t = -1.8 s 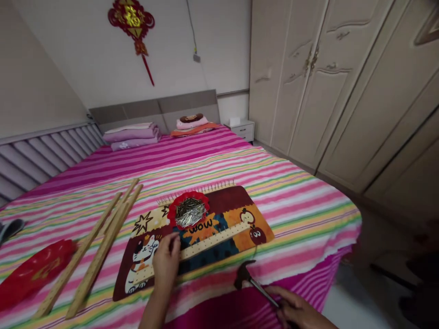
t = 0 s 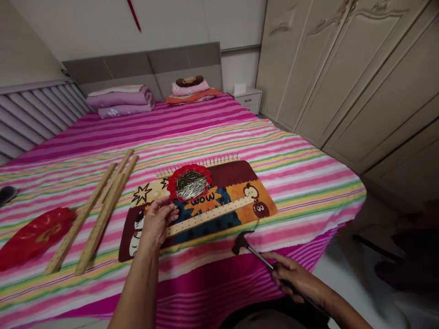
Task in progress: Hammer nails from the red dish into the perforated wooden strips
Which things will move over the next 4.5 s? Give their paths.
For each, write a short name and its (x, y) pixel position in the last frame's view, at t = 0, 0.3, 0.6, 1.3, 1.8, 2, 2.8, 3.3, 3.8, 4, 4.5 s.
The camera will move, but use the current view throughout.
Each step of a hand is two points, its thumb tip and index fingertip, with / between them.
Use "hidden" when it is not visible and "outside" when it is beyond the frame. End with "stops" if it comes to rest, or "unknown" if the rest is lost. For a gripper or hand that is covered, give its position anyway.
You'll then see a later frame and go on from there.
claw hammer with black grip: (272, 268) (272, 269) (271, 269) (271, 268) (243, 256) (218, 234) (262, 272) (265, 268) stops
small metal nail: (171, 204) (180, 217) (183, 217) (187, 219) (188, 220) (188, 220) hidden hidden hidden hidden hidden
small metal nail: hidden hidden hidden hidden hidden hidden hidden hidden (182, 191) (168, 204) (178, 221)
left hand: (174, 204)/(170, 199) (182, 220)/(179, 216) (185, 218)/(181, 214) (188, 218)/(187, 217) (188, 219)/(189, 220) (188, 220)/(189, 221) (177, 212)/(180, 210) (189, 196)/(190, 197) (183, 192)/(182, 194) (172, 205)/(169, 204) (180, 220)/(177, 221)
right hand: (275, 273)/(260, 254) (273, 273)/(259, 255) (273, 273)/(259, 255) (273, 273)/(259, 254) (247, 264)/(232, 243) (223, 239)/(208, 222) (265, 275)/(249, 262) (267, 268)/(255, 258) stops

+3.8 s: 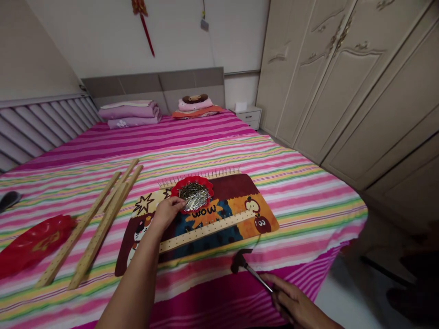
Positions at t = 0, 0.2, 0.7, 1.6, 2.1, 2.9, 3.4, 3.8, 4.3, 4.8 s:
claw hammer with black grip: (268, 288) (268, 288) (269, 290) (205, 252) (266, 290) (268, 285) (269, 286) (269, 286) (234, 286) (201, 253)
small metal nail: (185, 202) (171, 215) (179, 233) (181, 237) hidden hidden hidden hidden hidden hidden
small metal nail: hidden hidden hidden hidden hidden (181, 202) (168, 233) (175, 236) stops
left hand: (186, 203)/(185, 205) (175, 216)/(171, 215) (182, 231)/(178, 233) (181, 236)/(182, 238) (173, 224)/(175, 222) (182, 201)/(180, 203) (166, 231)/(163, 231) (175, 235)/(172, 235) (175, 237)/(175, 239) (176, 239)/(176, 240)
right hand: (271, 288)/(257, 275) (271, 289)/(259, 274) (272, 291)/(258, 275) (207, 257)/(189, 238) (269, 295)/(253, 277) (272, 287)/(257, 273) (272, 290)/(259, 271) (272, 289)/(260, 271) (240, 294)/(222, 271) (206, 259)/(188, 240)

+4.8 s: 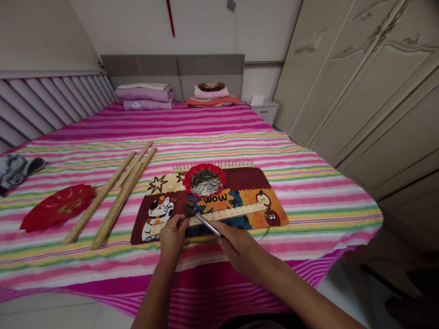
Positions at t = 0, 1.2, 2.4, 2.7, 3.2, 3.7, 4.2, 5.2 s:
claw hammer with black grip: (217, 233) (272, 274) (249, 263) (212, 230) (232, 260) (266, 288) (273, 280) (275, 274)
perforated wooden strip: (207, 217) (207, 217) (207, 217) (207, 217) (205, 219) (209, 216) (247, 209) (250, 208)
small metal nail: hidden (192, 183) (182, 220) (181, 221) hidden hidden hidden hidden
left hand: (188, 219)/(188, 220) (193, 184)/(192, 185) (181, 219)/(181, 220) (180, 221)/(182, 223) (175, 223)/(175, 218) (167, 227)/(164, 223) (196, 221)/(198, 213) (197, 184)/(197, 186)
right hand: (221, 239)/(205, 219) (277, 277)/(262, 262) (252, 269)/(237, 250) (215, 236)/(200, 219) (236, 266)/(218, 244) (275, 303)/(252, 283) (277, 287)/(260, 268) (281, 277)/(266, 262)

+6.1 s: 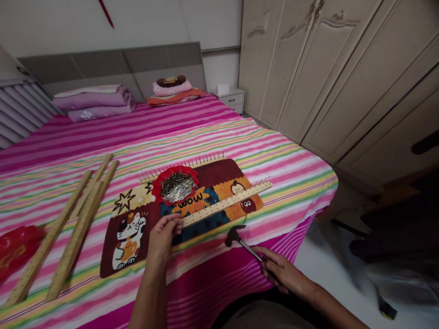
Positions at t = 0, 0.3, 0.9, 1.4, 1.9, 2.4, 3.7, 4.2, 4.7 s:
claw hammer with black grip: (260, 260) (259, 260) (259, 259) (259, 258) (260, 259) (223, 230) (255, 258) stops
small metal nail: (180, 218) (185, 219) (189, 213) (191, 214) (192, 215) (192, 215) hidden hidden hidden
small metal nail: hidden hidden hidden hidden hidden hidden (183, 192) (172, 207) (174, 221)
left hand: (179, 218)/(177, 215) (185, 220)/(182, 218) (191, 210)/(188, 210) (192, 212)/(190, 212) (192, 214)/(191, 216) (192, 215)/(193, 218) (183, 192)/(183, 194) (173, 207)/(169, 204) (175, 222)/(172, 218)
right hand: (262, 261)/(250, 247) (262, 261)/(250, 248) (261, 260)/(251, 249) (261, 260)/(251, 248) (261, 261)/(250, 249) (227, 238)/(212, 218) (258, 262)/(246, 250) stops

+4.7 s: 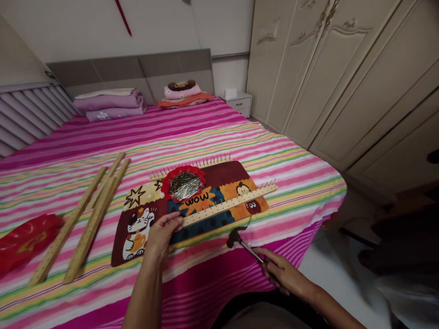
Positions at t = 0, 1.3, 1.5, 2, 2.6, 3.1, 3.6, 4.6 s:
claw hammer with black grip: (261, 260) (260, 259) (256, 263) (214, 223) (257, 262) stops
small metal nail: (182, 217) (190, 214) (191, 215) (192, 215) hidden hidden hidden hidden
small metal nail: hidden hidden hidden hidden hidden hidden (180, 197) (186, 217)
left hand: (183, 217)/(179, 214) (191, 213)/(188, 214) (191, 215)/(191, 216) (191, 215)/(192, 217) (184, 208)/(186, 205) (186, 193)/(186, 196) (180, 196)/(177, 196) (185, 217)/(184, 218)
right hand: (263, 261)/(252, 249) (261, 261)/(251, 249) (259, 267)/(246, 252) (217, 229)/(202, 213) (260, 266)/(246, 254) (261, 261)/(248, 251) (260, 260)/(249, 250) (260, 263)/(249, 251)

